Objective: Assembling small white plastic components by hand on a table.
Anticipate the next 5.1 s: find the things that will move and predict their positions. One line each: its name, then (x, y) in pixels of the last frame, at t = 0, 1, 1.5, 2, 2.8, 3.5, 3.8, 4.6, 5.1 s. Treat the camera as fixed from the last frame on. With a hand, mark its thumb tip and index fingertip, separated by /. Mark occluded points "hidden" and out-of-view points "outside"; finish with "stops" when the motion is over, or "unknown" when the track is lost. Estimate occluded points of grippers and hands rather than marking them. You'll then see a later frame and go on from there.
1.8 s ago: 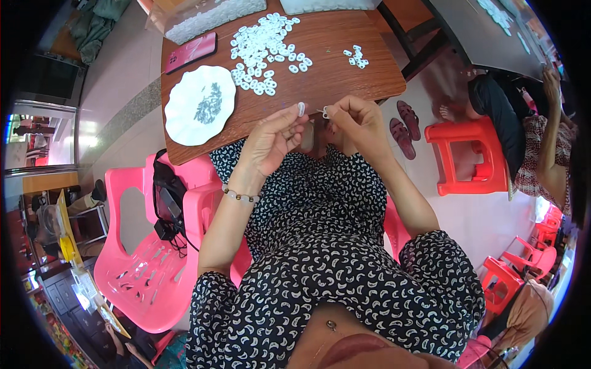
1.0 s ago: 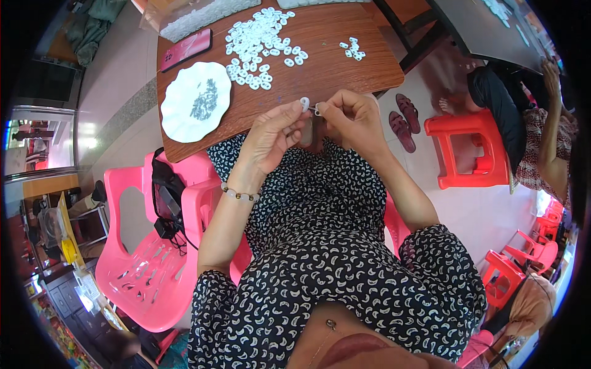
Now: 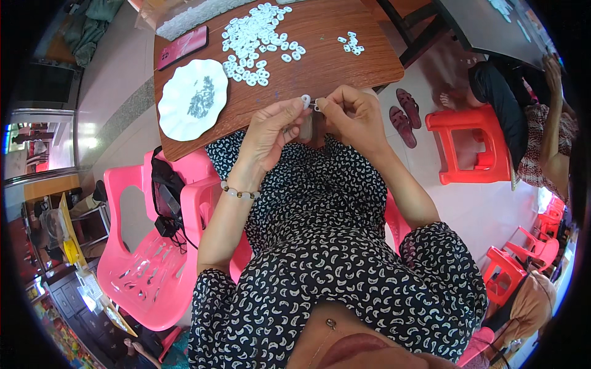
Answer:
white oval plastic cord-lock housing: (306, 101) (311, 105) (316, 110) (326, 117) (333, 114) (335, 119) (336, 123) (343, 119) (348, 114)
small white plastic cord-lock plunger: (317, 105) (315, 109) (321, 113) (331, 121) (338, 118) (341, 122) (341, 125) (347, 120) hidden
left hand: (296, 102)/(304, 102) (306, 106)/(313, 107) (305, 108)/(314, 110) (315, 116)/(326, 118) (321, 112)/(331, 120) (324, 118)/(333, 125) (326, 120)/(334, 128) (329, 121)/(340, 129) (335, 116)/(345, 122)
right hand: (322, 103)/(328, 113) (321, 107)/(324, 113) (330, 114)/(326, 112) (333, 124)/(318, 102) (337, 123)/(323, 103) (340, 128)/(318, 109) (337, 135)/(318, 113) (350, 126)/(327, 115) (348, 122)/(330, 109)

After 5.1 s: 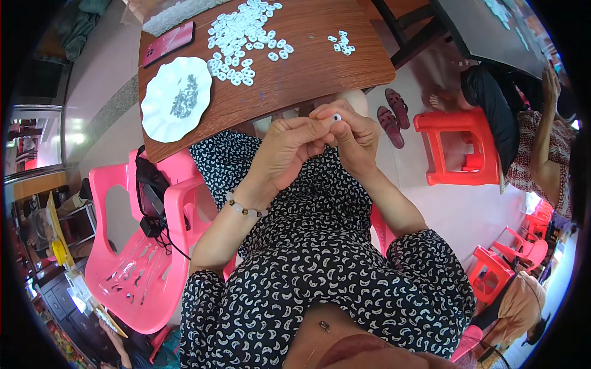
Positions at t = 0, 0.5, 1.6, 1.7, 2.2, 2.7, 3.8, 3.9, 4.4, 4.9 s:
white oval plastic cord-lock housing: (336, 118) (324, 104) (303, 88) (301, 85) hidden hidden hidden hidden hidden hidden
small white plastic cord-lock plunger: hidden hidden hidden hidden hidden hidden (279, 47) (282, 60) (305, 81) (301, 95)
left hand: (322, 120)/(332, 126) (312, 102)/(322, 111) (293, 84)/(304, 99) (291, 83)/(301, 98) (254, 83)/(250, 97) (255, 84)/(251, 97) (261, 92)/(254, 101) (261, 90)/(256, 97) (183, 82)/(184, 79) (185, 80)/(182, 83)
right hand: (336, 127)/(317, 112) (335, 108)/(310, 91) (307, 89)/(296, 77) (306, 86)/(294, 75) outside (259, 29)/(259, 26) (276, 51)/(276, 53) (284, 58)/(283, 60) (306, 80)/(305, 78) (303, 94)/(304, 94)

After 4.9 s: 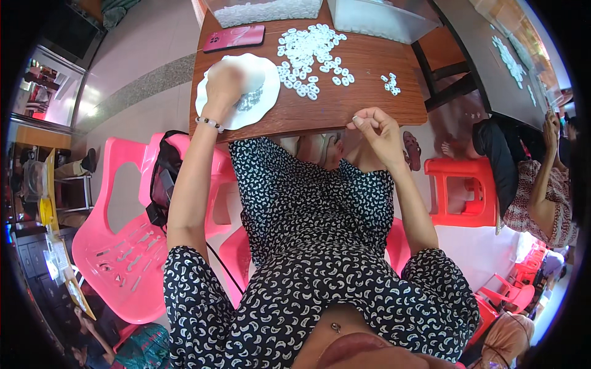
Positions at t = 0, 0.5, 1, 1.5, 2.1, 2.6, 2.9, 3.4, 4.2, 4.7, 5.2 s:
small white plastic cord-lock plunger: (356, 119) (302, 92) (253, 77) (255, 75) (258, 80) (267, 80) (311, 105) (347, 116) (349, 118) (349, 120) (346, 123)
tiny metal spring: hidden hidden hidden hidden hidden hidden (307, 113) (339, 118) (343, 122) hidden hidden
left hand: (244, 77)/(240, 79) (238, 72)/(239, 77) (244, 80)/(243, 80) (246, 82)/(244, 79) (241, 77)/(244, 82) (238, 84)/(243, 87) (302, 113)/(305, 116) (335, 117)/(336, 121) (343, 119)/(343, 124) (341, 121)/(340, 126) (339, 124)/(338, 128)
right hand: (358, 119)/(357, 119) (308, 96)/(303, 93) (253, 77)/(256, 83) (254, 76)/(257, 84) (256, 81)/(261, 77) (269, 80)/(272, 82) (318, 106)/(314, 107) (355, 116)/(350, 119) (357, 119)/(354, 123) (354, 122)/(352, 127) (350, 125)/(349, 130)

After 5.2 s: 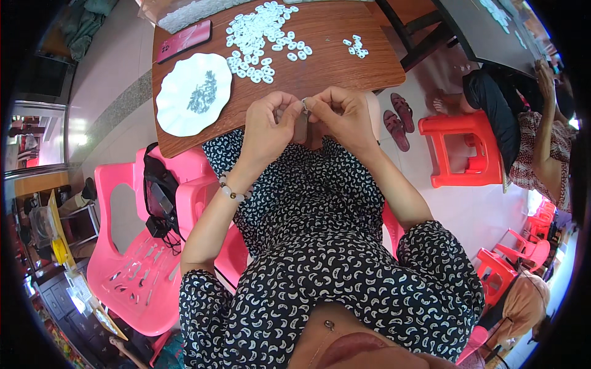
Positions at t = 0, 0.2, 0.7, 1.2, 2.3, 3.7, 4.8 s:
small white plastic cord-lock plunger: (306, 102) (309, 101) (313, 95) (310, 97) (313, 99) (309, 97) (339, 89)
tiny metal spring: hidden hidden (305, 98) (305, 99) (307, 98) (305, 96) (332, 86)
left hand: (298, 104)/(300, 109) (300, 103)/(302, 109) (294, 93)/(303, 102) (300, 97)/(307, 102) (303, 97)/(309, 106) (300, 95)/(306, 101) (289, 57)/(293, 61)
right hand: (310, 103)/(311, 108) (313, 101)/(313, 108) (319, 95)/(316, 100) (317, 96)/(314, 104) (320, 99)/(316, 104) (316, 96)/(316, 104) (344, 89)/(340, 94)

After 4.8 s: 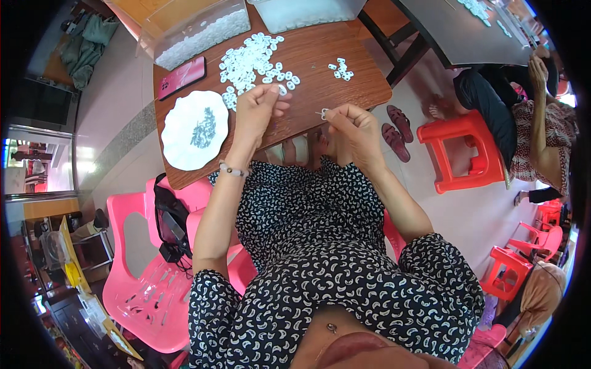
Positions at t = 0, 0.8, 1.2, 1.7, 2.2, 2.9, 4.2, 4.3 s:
small white plastic cord-lock plunger: (325, 114) (296, 124) (303, 124) (309, 121) (317, 118) (297, 141) (313, 132) (312, 132)
tiny metal spring: (318, 113) hidden hidden (302, 121) (310, 116) hidden (307, 132) (306, 132)
white oval plastic cord-lock housing: (282, 89) (292, 117) (298, 132) (305, 133) (313, 139) hidden hidden hidden
left hand: (278, 89)/(283, 91) (289, 121)/(292, 115) (296, 132)/(299, 125) (297, 133)/(303, 129) (305, 134)/(311, 130) (301, 140)/(308, 137) (307, 132)/(309, 128) (306, 132)/(309, 128)
right hand: (329, 114)/(327, 119) (299, 125)/(300, 137) (312, 123)/(307, 129) (317, 119)/(314, 128) (323, 117)/(319, 126) (304, 141)/(305, 145) (320, 130)/(318, 138) (320, 130)/(318, 138)

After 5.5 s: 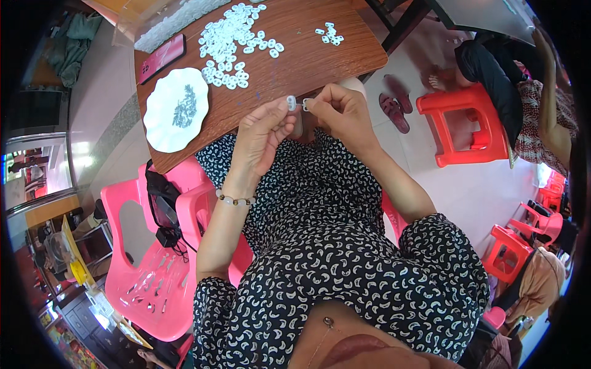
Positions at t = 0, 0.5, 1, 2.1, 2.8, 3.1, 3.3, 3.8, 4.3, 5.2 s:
small white plastic cord-lock plunger: (307, 104) (306, 105) (306, 106) (307, 106) (308, 111) (311, 115) (312, 115) (315, 119) (319, 119) hidden
white oval plastic cord-lock housing: (291, 102) (291, 104) (292, 105) (295, 106) (302, 109) (305, 112) (307, 112) (311, 116) (315, 117) (315, 98)
left hand: (282, 106)/(290, 100) (282, 106)/(291, 102) (283, 107)/(292, 102) (286, 107)/(294, 102) (287, 106)/(299, 105) (290, 110)/(302, 113) (291, 109)/(305, 116) (302, 111)/(311, 122) (307, 115)/(311, 124) (300, 94)/(313, 108)
right hand: (310, 103)/(317, 114) (311, 103)/(316, 113) (309, 105)/(315, 113) (310, 105)/(317, 113) (309, 113)/(304, 96) (309, 123)/(296, 101) (310, 124)/(298, 103) (308, 126)/(297, 102) (313, 128)/(296, 108) (320, 103)/(303, 88)

